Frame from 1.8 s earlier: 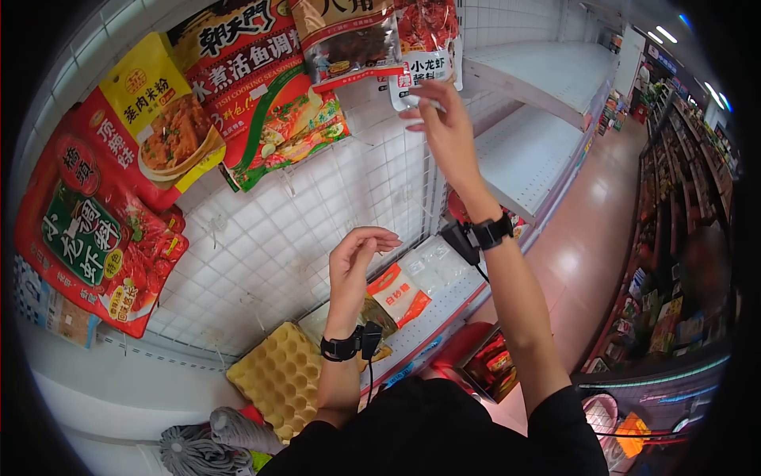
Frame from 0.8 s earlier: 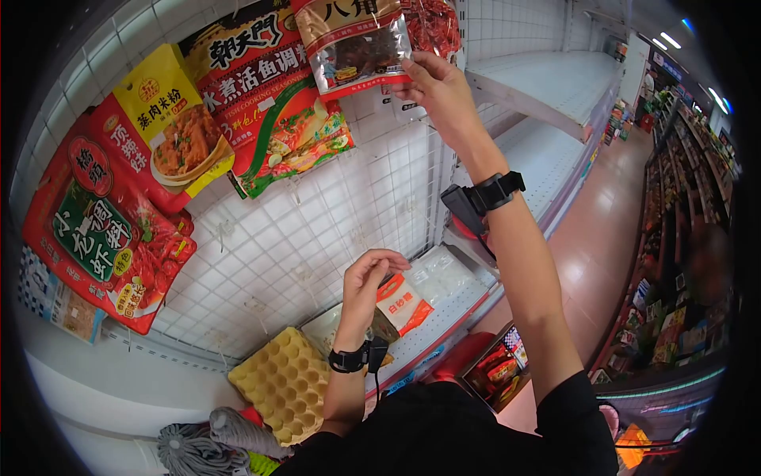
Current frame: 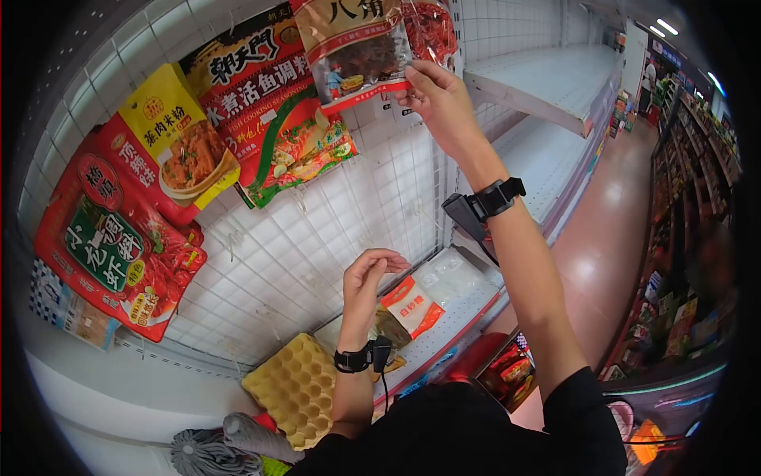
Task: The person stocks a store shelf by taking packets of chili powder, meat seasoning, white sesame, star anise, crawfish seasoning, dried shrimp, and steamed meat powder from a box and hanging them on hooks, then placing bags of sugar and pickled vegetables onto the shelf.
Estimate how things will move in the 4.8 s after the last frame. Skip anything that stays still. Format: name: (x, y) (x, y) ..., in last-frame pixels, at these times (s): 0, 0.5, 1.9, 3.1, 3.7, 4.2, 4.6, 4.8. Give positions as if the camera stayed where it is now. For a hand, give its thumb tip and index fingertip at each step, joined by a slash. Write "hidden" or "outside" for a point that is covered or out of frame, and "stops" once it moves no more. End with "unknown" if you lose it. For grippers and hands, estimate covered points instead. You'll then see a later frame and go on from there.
star anise packet: (356, 45) (445, 192) (540, 338) hidden hidden hidden hidden hidden
red and white crawfish sauce packet: (430, 39) (430, 39) (430, 39) (430, 39) (419, 52) (462, 40) (503, 100) (534, 237)
left hand: (382, 258)/(396, 256) (433, 269)/(419, 232) (531, 351)/(534, 342) (398, 249)/(408, 237) (420, 121)/(420, 100) (445, 117)/(450, 89) (461, 170)/(445, 121) (501, 274)/(500, 250)
right hand: (409, 70)/(398, 68) (481, 223)/(476, 227) (531, 361)/(540, 347) (476, 162)/(472, 142) (471, 94)/(463, 96) (500, 86)/(493, 83) (551, 155)/(543, 146) (552, 274)/(548, 267)

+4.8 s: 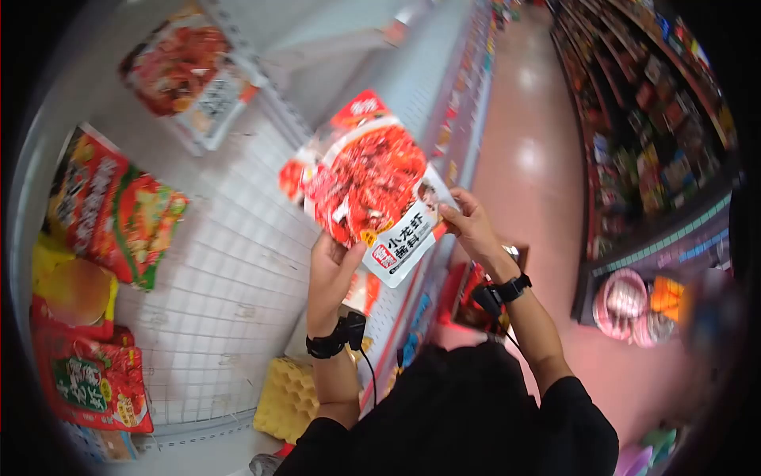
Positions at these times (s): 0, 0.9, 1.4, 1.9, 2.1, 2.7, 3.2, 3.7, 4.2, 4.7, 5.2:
red and white crawfish sauce packet: (371, 188) (494, 250) (488, 240) (491, 244) (492, 245) (492, 253) stops
crawfish sauce packet with orange corner: (190, 79) (190, 79) (190, 79) (190, 79) (190, 79) (190, 79) (190, 79) (190, 79) (193, 58) (197, 40) (398, 162)
left hand: (360, 242)/(353, 216) (480, 261)/(477, 259) (483, 257)/(483, 256) (492, 248)/(480, 241) (494, 249)/(478, 244) (489, 268)/(487, 264) (398, 248)/(402, 236) (227, 132)/(213, 116) (204, 95)/(199, 97) (180, 97)/(200, 97) (384, 222)/(394, 218)
right hand: (441, 204)/(435, 198) (514, 247)/(518, 232) (497, 257)/(490, 239) (497, 265)/(491, 251) (497, 263)/(492, 252) (509, 278)/(505, 266) (438, 248)/(425, 244) (294, 152)/(273, 149) (366, 174)/(347, 174) (387, 199)/(371, 199) (462, 233)/(447, 225)

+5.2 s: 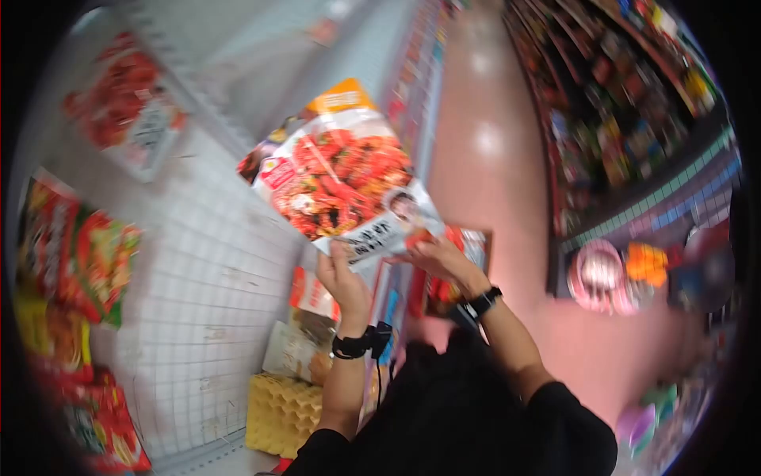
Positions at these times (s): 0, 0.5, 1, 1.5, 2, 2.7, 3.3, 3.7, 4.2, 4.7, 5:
crawfish sauce packet with orange corner: (340, 178) (434, 276) (457, 244) (456, 246) (457, 250) stops
red and white crawfish sauce packet: (126, 109) (126, 109) (126, 109) (126, 109) (126, 109) (126, 109) (126, 109) (132, 102) (140, 81) (233, 118) (385, 263)
left hand: (333, 244)/(343, 238) (430, 290)/(428, 286) (446, 264)/(440, 262) (454, 259)/(450, 239) (452, 255)/(446, 236) (438, 285)/(440, 273) (205, 231)/(187, 211) (145, 151)/(136, 142) (129, 142)/(129, 121) (253, 208)/(255, 185) (382, 303)/(381, 279)
right hand: (418, 243)/(401, 236) (466, 277)/(459, 276) (481, 259)/(482, 242) (467, 264)/(459, 247) (463, 262)/(462, 245) (470, 295)/(464, 276) (253, 202)/(229, 197) (183, 129)/(175, 111) (187, 118)/(191, 118) (307, 152)/(294, 142) (423, 276)/(417, 269)

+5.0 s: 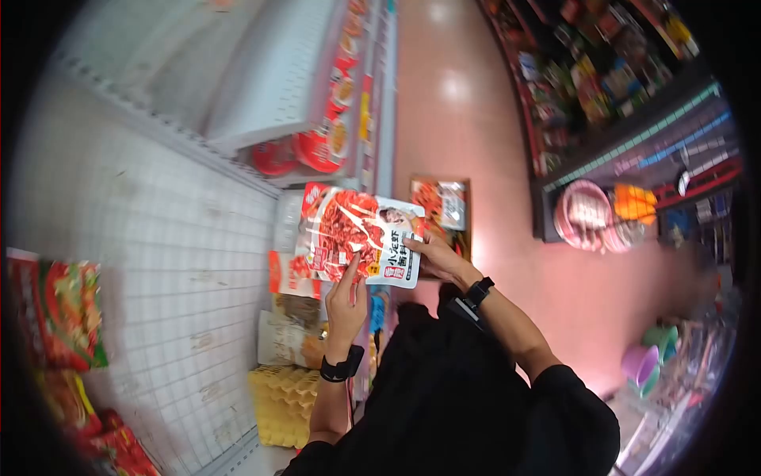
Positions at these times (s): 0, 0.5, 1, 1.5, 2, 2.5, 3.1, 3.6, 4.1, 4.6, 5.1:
red and white crawfish sauce packet: (360, 236) (444, 228) (436, 196) (436, 194) (435, 200) stops
red and green fish seasoning packet: (57, 312) (57, 312) (57, 312) (57, 312) (57, 312) (57, 312) (57, 312) (57, 312) (57, 312) (46, 311) (40, 307)
left hand: (364, 281)/(358, 255) (444, 256)/(447, 231) (427, 225)/(413, 209) (434, 210)/(436, 189) (431, 212)/(427, 190) (428, 224)/(416, 203) (185, 353)/(166, 336) (123, 399)/(104, 396) (121, 393)/(100, 384) (106, 379)/(103, 366) (110, 371)/(110, 361)
right hand: (405, 241)/(396, 233) (464, 228)/(467, 219) (455, 220)/(449, 202) (450, 218)/(437, 203) (446, 208)/(437, 189) (456, 233)/(444, 209) (189, 281)/(163, 283) (107, 324)/(91, 314) (86, 295)/(73, 251) (71, 304)/(68, 293) (68, 295)/(62, 268)

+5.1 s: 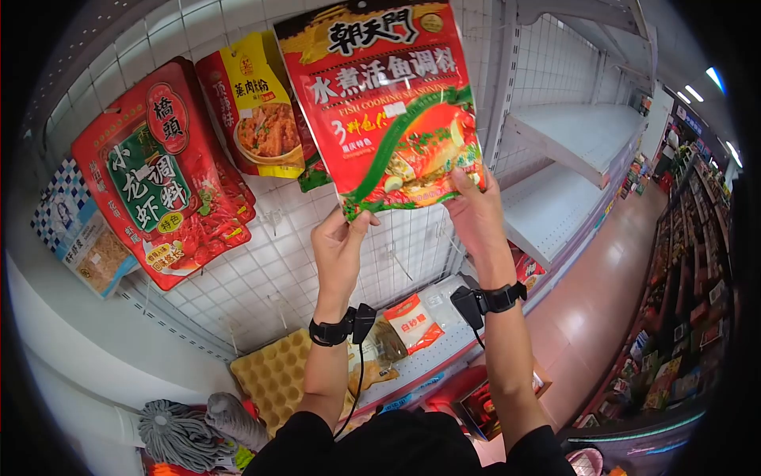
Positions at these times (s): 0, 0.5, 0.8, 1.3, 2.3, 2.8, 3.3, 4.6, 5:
red and green fish seasoning packet: (386, 109) (447, 290) (481, 380) (522, 380) (517, 380) stops
red and green fish seasoning packet: hidden (339, 130) (339, 130) (339, 130) (339, 130) (339, 130) (339, 130) (368, 103) (373, 100)
left hand: (367, 213)/(373, 211) (409, 292)/(408, 275) (462, 373)/(457, 371) (505, 374)/(503, 368) (517, 378)/(531, 367) (506, 395)/(514, 378) (382, 332)/(394, 328) (345, 336)/(357, 334) (372, 339)/(383, 338)
right hand: (456, 167)/(451, 148) (497, 304)/(490, 293) (507, 392)/(504, 389) (539, 392)/(543, 390) (520, 391)/(529, 374) (509, 395)/(514, 383) (420, 305)/(410, 296) (425, 129)/(411, 121) (443, 124)/(426, 115)

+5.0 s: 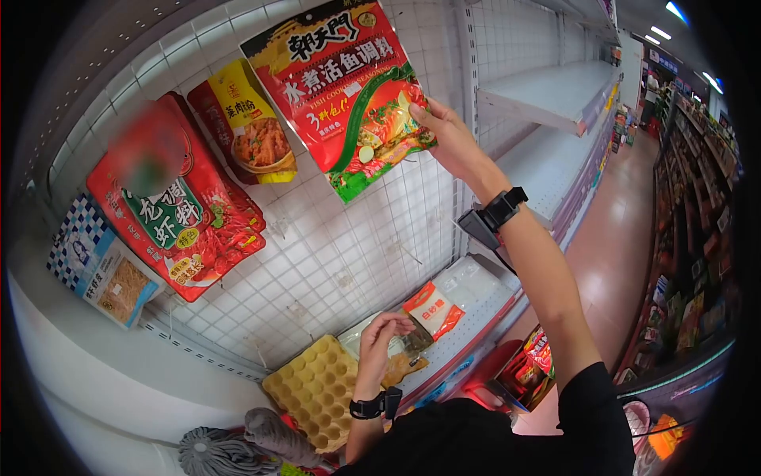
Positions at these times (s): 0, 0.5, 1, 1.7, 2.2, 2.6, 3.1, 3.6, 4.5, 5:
red and green fish seasoning packet: (347, 98) (398, 169) (480, 305) (520, 347) (532, 328) stops
left hand: (393, 321)/(404, 319) (379, 325)/(390, 321) (462, 322)/(467, 321) (509, 358)/(510, 356) (517, 350)/(520, 339) (516, 341)/(533, 326) (513, 341)/(534, 324) (522, 337)/(534, 321) stops
right hand: (412, 103)/(397, 100) (456, 186)/(443, 179) (514, 322)/(506, 318) (541, 352)/(553, 348) (534, 353)/(538, 337) (526, 349)/(534, 329) (518, 349)/(535, 331) (516, 351)/(530, 335) (526, 349)/(534, 336) (519, 353)/(527, 331)

